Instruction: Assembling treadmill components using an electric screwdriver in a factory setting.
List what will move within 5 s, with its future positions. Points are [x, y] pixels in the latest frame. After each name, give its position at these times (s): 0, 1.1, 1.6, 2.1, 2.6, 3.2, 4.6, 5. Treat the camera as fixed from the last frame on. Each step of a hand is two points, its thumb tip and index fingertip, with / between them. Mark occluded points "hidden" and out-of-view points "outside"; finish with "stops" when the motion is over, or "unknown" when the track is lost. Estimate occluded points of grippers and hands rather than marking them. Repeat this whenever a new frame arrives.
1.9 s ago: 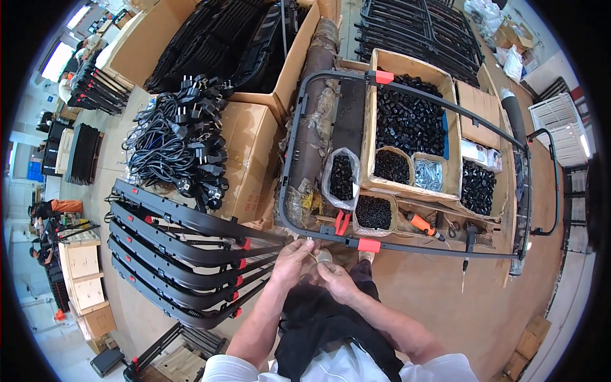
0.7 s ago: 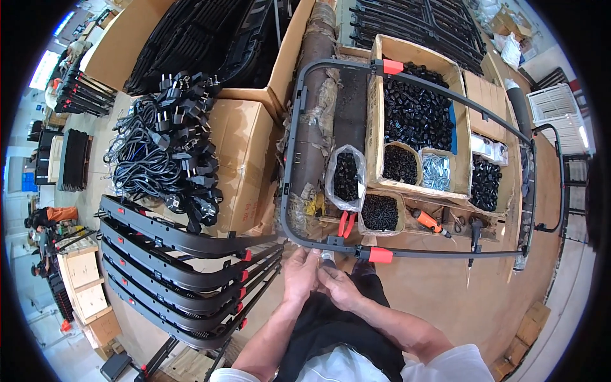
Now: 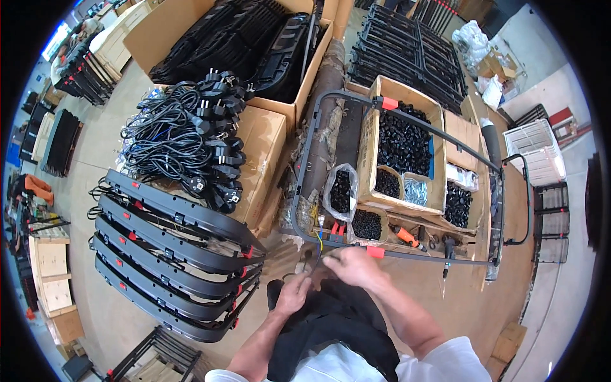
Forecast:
black power cord with colored wire ends: [316, 264] [313, 251] [314, 233] [316, 225] [315, 221] [319, 226] stops
small black cord clip: hidden hidden hidden hidden hidden hidden [341, 187] [359, 220]
left hand: [310, 280]/[310, 276] [307, 280]/[301, 279] [317, 250]/[320, 253] [319, 247]/[322, 249] [319, 245]/[321, 249] [322, 245]/[323, 242] [323, 249]/[322, 249] [319, 248]/[320, 249]
right hand: [326, 255]/[331, 255] [321, 186]/[318, 194] [337, 183]/[333, 187] [312, 198]/[316, 198] [324, 195]/[323, 193] [338, 203]/[340, 200] [342, 194]/[342, 188] [361, 225]/[358, 219]

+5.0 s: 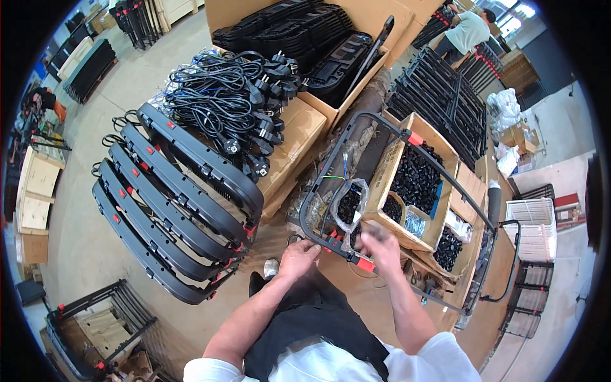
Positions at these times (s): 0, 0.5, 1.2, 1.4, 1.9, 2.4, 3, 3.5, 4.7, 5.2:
black power cord with colored wire ends: [322, 227] [316, 230] [308, 243] [312, 244] [320, 244] [317, 245] [312, 249] [328, 250] [289, 240] [290, 243]
small black cord clip: [364, 232] [315, 252] [313, 252] [312, 252] [310, 251] [308, 251] [318, 254] [326, 256] [307, 254] hidden
red-handled pliers: [335, 236] [335, 236] hidden hidden hidden hidden hidden [355, 244] [313, 274] [316, 281]
left hand: [318, 247]/[318, 249] [315, 247]/[312, 247] [308, 256]/[306, 252] [305, 256]/[306, 250] [305, 256]/[308, 253] [306, 257]/[308, 259] [306, 257]/[307, 259] [323, 258]/[326, 259] [305, 257]/[304, 252] [310, 243]/[312, 249]
right hand: [364, 237]/[362, 231] [320, 250]/[316, 249] [315, 252]/[310, 244] [317, 250]/[312, 243] [319, 254]/[319, 245] [317, 256]/[314, 251] [314, 265]/[313, 254] [330, 257]/[334, 263] [317, 291]/[326, 265] [311, 298]/[331, 265]

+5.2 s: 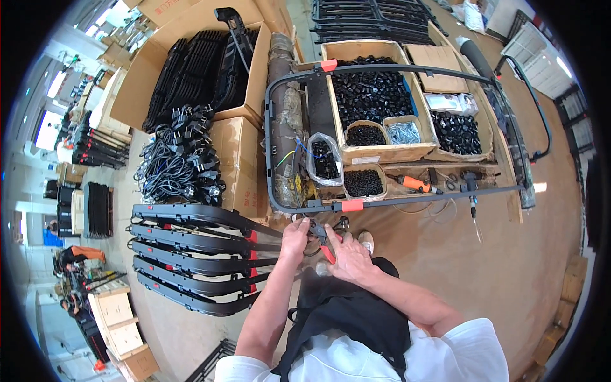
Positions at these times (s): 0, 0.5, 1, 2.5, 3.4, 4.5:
black power cord with colored wire ends: [309, 227] [310, 214] stops
red-handled pliers: [326, 247] [314, 245] [306, 243] [341, 208] [332, 204] [332, 204]
black vented plastic cover: [166, 82] [166, 82] [166, 82] [166, 82] [166, 80] [289, 141]
left hand: [305, 218]/[314, 222] [292, 196]/[287, 197] [308, 188]/[302, 187] [311, 188]/[301, 191] [179, 83]/[172, 86] [277, 182]/[271, 171]
right hand: [333, 265]/[331, 226] [322, 259]/[320, 225] [310, 251]/[314, 224] [333, 212]/[341, 207] [385, 244]/[385, 241] [305, 155]/[304, 158]

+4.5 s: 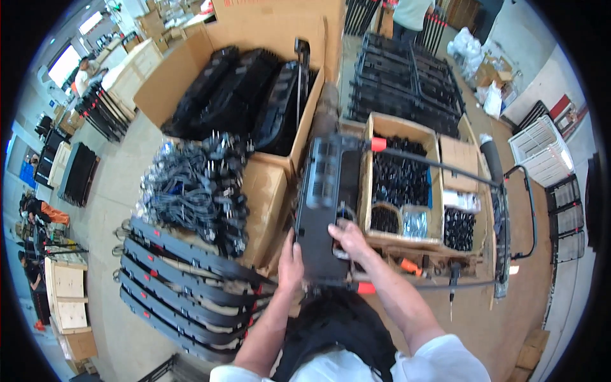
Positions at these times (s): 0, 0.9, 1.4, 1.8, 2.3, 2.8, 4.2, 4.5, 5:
orange power screwdriver: [410, 266] [410, 266] [409, 264] [421, 276] [438, 320] [468, 289] [366, 190] [328, 183] [313, 186]
handful of small black screws: hidden hidden hidden hidden [365, 260] [391, 253] [338, 229] [334, 236] [336, 238]
left hand: [297, 245]/[291, 230] [374, 268]/[375, 263] [353, 272]/[359, 265] [366, 259]/[361, 261] [374, 254]/[374, 258] [392, 242]/[396, 246] [326, 220]/[340, 219] [321, 227]/[334, 225] [326, 230]/[341, 228]
right hand: [329, 226]/[326, 227] [384, 306]/[380, 309] [394, 257]/[390, 261] [413, 272]/[411, 269] [421, 320]/[428, 309] [443, 292]/[457, 274] [353, 204]/[358, 180] [321, 197]/[322, 175] [308, 201]/[305, 187]

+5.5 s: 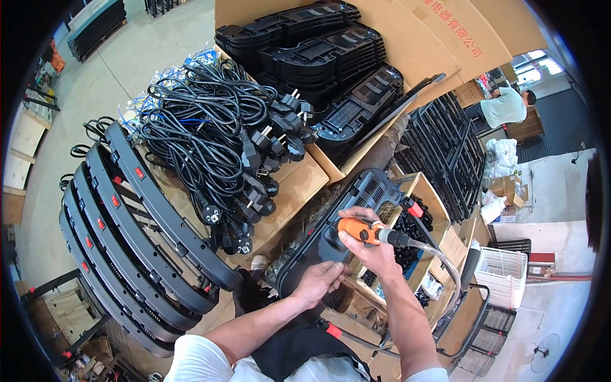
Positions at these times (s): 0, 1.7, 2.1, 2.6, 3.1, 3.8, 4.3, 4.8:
orange power screwdriver: [361, 230] [360, 353] [353, 348] [341, 342] [345, 341] [345, 350] [340, 346] [320, 336]
handful of small black screws: hidden hidden hidden [294, 308] [288, 322] [286, 326] hidden hidden
left hand: [340, 265]/[348, 270] [304, 314]/[312, 312] [304, 305]/[320, 294] [298, 296]/[307, 295] [291, 311]/[299, 311] [288, 310]/[296, 315] [293, 319]/[303, 320] [283, 316]/[289, 317]
right hand: [342, 235]/[348, 215] [343, 354]/[357, 339] [335, 347]/[346, 333] [323, 343]/[331, 330] [325, 343]/[333, 326] [326, 352]/[339, 334] [319, 344]/[331, 329] [303, 334]/[307, 323]

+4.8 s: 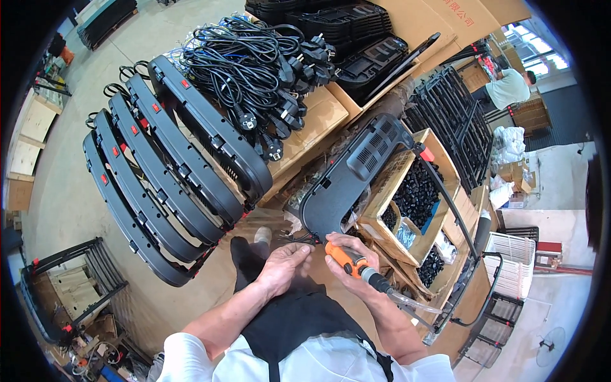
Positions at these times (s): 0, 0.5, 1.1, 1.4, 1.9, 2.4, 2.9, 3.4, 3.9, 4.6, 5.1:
orange power screwdriver: [347, 260] [347, 256] [374, 239] [372, 235] [356, 212] [348, 208] [345, 205] [440, 195] [461, 181] [447, 148] [441, 142]
handful of small black screws: hidden hidden [312, 229] hidden hidden hidden hidden [375, 192] [406, 183] [409, 188] hidden
left hand: [307, 247]/[312, 251] [293, 232]/[301, 246] [310, 208]/[319, 221] [315, 204]/[323, 219] [312, 214]/[321, 222] [307, 217]/[316, 222] [303, 211]/[314, 216] [373, 174]/[380, 179] [404, 164]/[409, 170] [410, 175]/[416, 180] [403, 160]/[407, 166]
right hand: [329, 259]/[335, 243] [328, 258]/[335, 241] [349, 242]/[362, 216] [348, 239]/[360, 211] [336, 215]/[345, 192] [328, 210]/[334, 194] [329, 211]/[333, 192] [419, 199]/[432, 175] [447, 182]/[455, 165] [437, 146]/[440, 135] [431, 143]/[431, 134]

